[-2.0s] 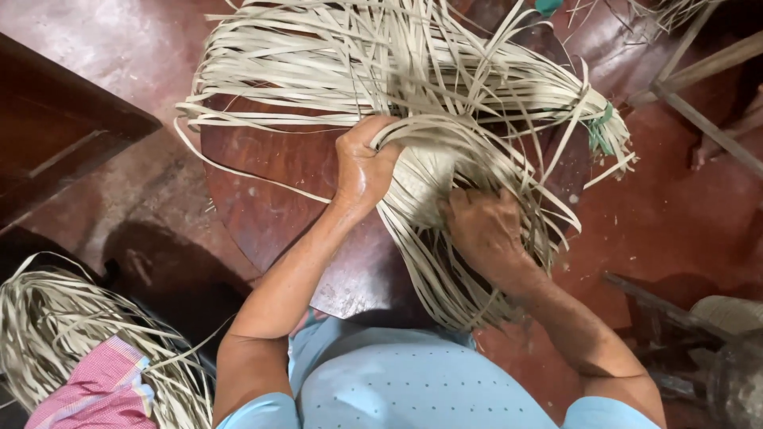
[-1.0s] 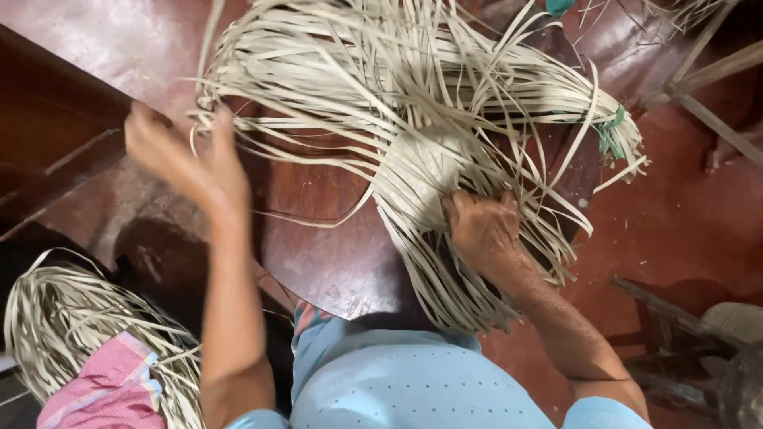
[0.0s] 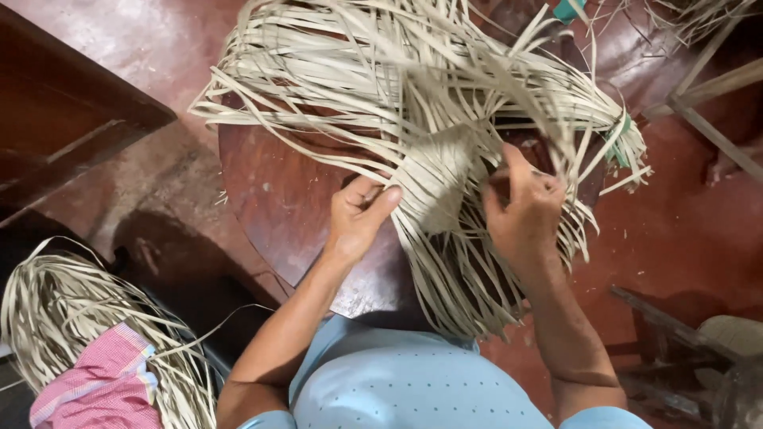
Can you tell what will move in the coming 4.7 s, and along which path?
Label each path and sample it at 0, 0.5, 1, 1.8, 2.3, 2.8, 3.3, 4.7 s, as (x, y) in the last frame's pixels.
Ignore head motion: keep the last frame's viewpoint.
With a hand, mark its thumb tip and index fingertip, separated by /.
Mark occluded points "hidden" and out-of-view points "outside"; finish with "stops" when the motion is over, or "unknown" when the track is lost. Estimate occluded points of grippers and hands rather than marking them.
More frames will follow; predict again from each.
left hand: (390, 193)/(388, 184) (346, 146)/(347, 138) (356, 172)/(349, 173) (387, 233)/(377, 240) (405, 291)/(396, 246) (176, 156)/(176, 178) (390, 171)/(402, 178) (163, 81)/(176, 99)
right hand: (488, 181)/(507, 142) (482, 185)/(502, 145) (497, 173)/(519, 140) (430, 222)/(419, 192) (409, 236)/(412, 230) (509, 224)/(519, 238) (416, 207)/(420, 185) (646, 242)/(637, 253)

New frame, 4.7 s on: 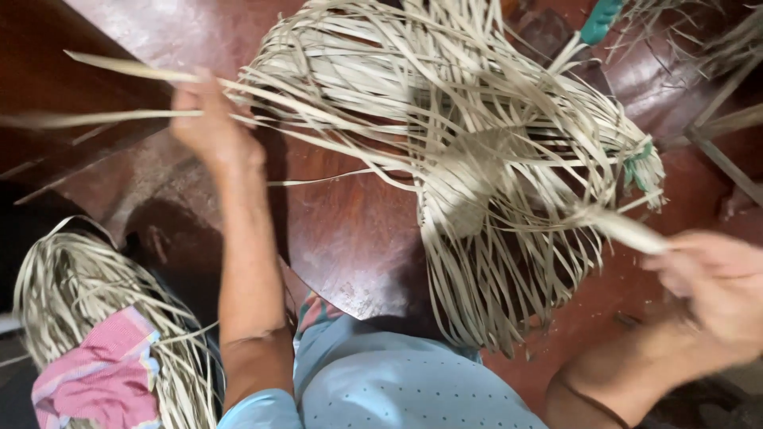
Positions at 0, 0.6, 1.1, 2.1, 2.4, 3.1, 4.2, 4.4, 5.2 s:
left hand: (205, 70)/(216, 88) (405, 207)/(416, 196) (391, 191)/(393, 188) (398, 199)/(401, 209) (418, 190)/(421, 194) (412, 188)/(421, 191) (414, 179)/(412, 184) (409, 177)/(405, 188) (410, 175)/(411, 178)
right hand: (666, 261)/(657, 272) (581, 54)/(582, 79) (581, 50)/(567, 68) (561, 80)/(551, 101) (437, 185)/(430, 168) (458, 171)/(451, 168) (433, 156)/(425, 151) (408, 171)/(408, 171) (413, 155)/(410, 161)

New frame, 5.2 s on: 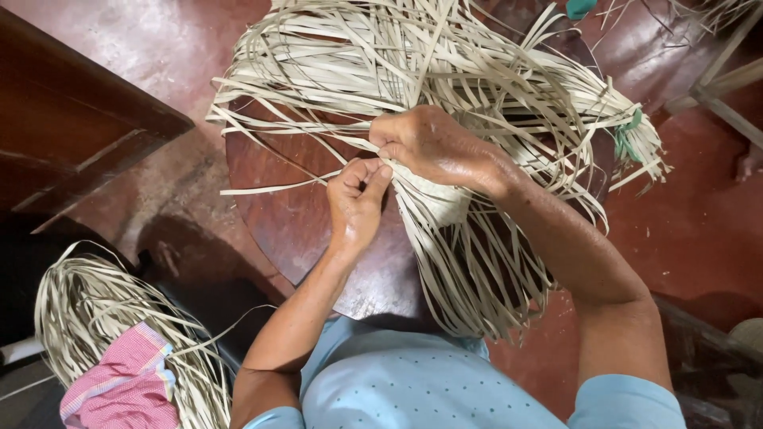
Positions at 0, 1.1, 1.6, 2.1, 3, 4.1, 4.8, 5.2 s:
right hand: (383, 152)/(381, 158) (398, 185)/(408, 181) (411, 169)/(425, 184) (418, 192)/(427, 198) (389, 147)/(374, 138) (404, 178)/(411, 178) (410, 178)/(436, 177) (414, 193)/(442, 201)

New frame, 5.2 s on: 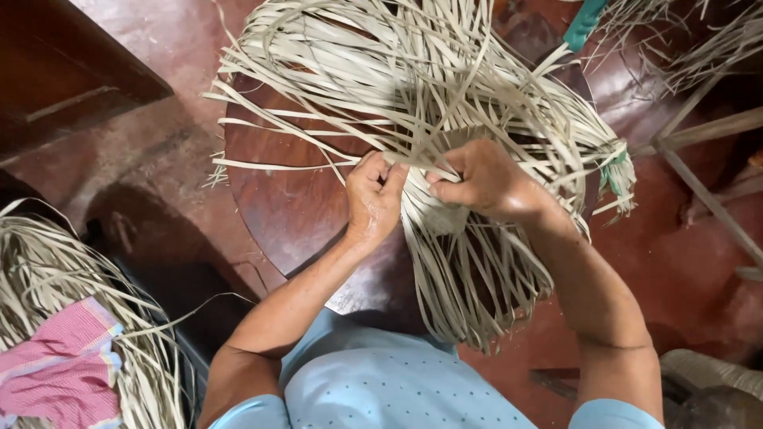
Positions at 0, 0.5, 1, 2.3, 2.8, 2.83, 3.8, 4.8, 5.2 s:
left hand: (402, 162)/(389, 183) (408, 163)/(394, 178) (403, 160)/(393, 183) (405, 160)/(391, 190) (420, 156)/(400, 186) (419, 156)/(399, 186) (404, 157)/(389, 187) (410, 156)/(415, 161) (414, 154)/(416, 148)
right hand: (426, 193)/(453, 204) (418, 141)/(408, 153) (400, 142)/(418, 155) (425, 165)/(443, 175) (423, 169)/(428, 177) (425, 174)/(431, 179) (409, 125)/(428, 150) (422, 168)/(430, 171) (433, 171)/(445, 168)

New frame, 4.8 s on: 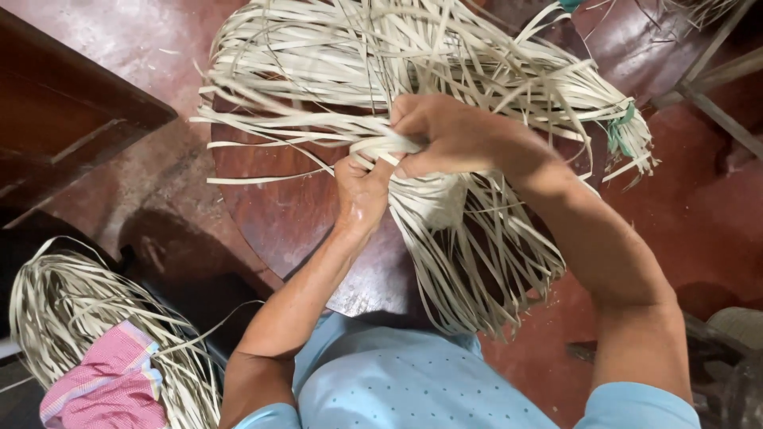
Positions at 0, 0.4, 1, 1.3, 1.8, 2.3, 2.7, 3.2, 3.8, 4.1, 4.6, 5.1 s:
left hand: (395, 151)/(400, 155) (397, 149)/(397, 143) (398, 147)/(401, 148) (403, 151)/(395, 163) (395, 144)/(397, 162) (400, 145)/(389, 169) (402, 145)/(403, 150) (409, 144)/(412, 135) (404, 144)/(404, 142) (400, 141)/(406, 138) (396, 132)/(384, 161) (394, 136)/(390, 142)
right hand: (402, 164)/(411, 166) (418, 164)/(430, 159) (417, 158)/(425, 171) (395, 134)/(413, 148) (396, 123)/(411, 128) (390, 131)/(418, 124) (414, 168)/(432, 163) (424, 142)/(438, 154) (421, 162)/(447, 176) (404, 129)/(425, 147) (412, 101)/(420, 110) (416, 116)/(439, 123)

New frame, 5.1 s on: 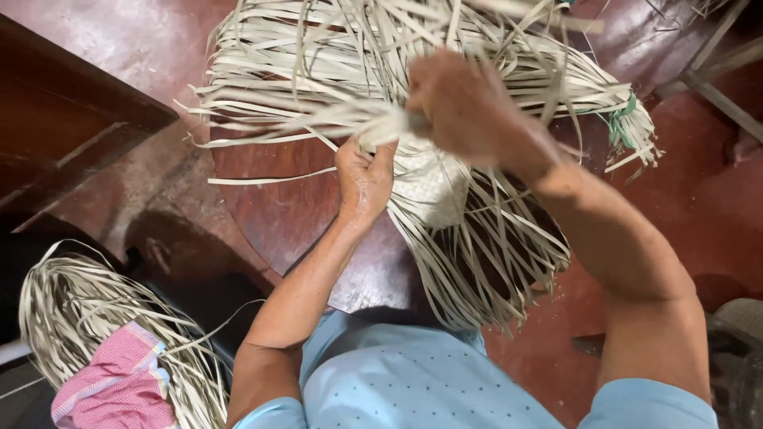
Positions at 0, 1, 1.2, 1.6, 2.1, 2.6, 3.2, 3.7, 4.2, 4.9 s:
partly woven palm-leaf piece with long loose strands: (430, 184) (430, 184) (416, 190) (425, 186) (420, 182) (416, 179) (425, 187) (421, 190) (419, 182) (436, 180)
left hand: (391, 132)/(387, 139) (399, 144)/(400, 146) (403, 146)/(399, 143) (390, 135)/(388, 122) (196, 19)/(194, 3) (340, 189)/(335, 192) (395, 165)/(381, 144) outside (356, 184)/(346, 183) (338, 173)/(333, 162)
right hand: (413, 111)/(436, 118) (457, 180)/(426, 143) (426, 170)/(433, 149) (457, 212)/(463, 207) (453, 207)/(457, 218) (445, 204)/(457, 222) (439, 223)/(459, 250) (445, 221)/(460, 245) (436, 210)/(452, 241) (477, 207)/(476, 183)

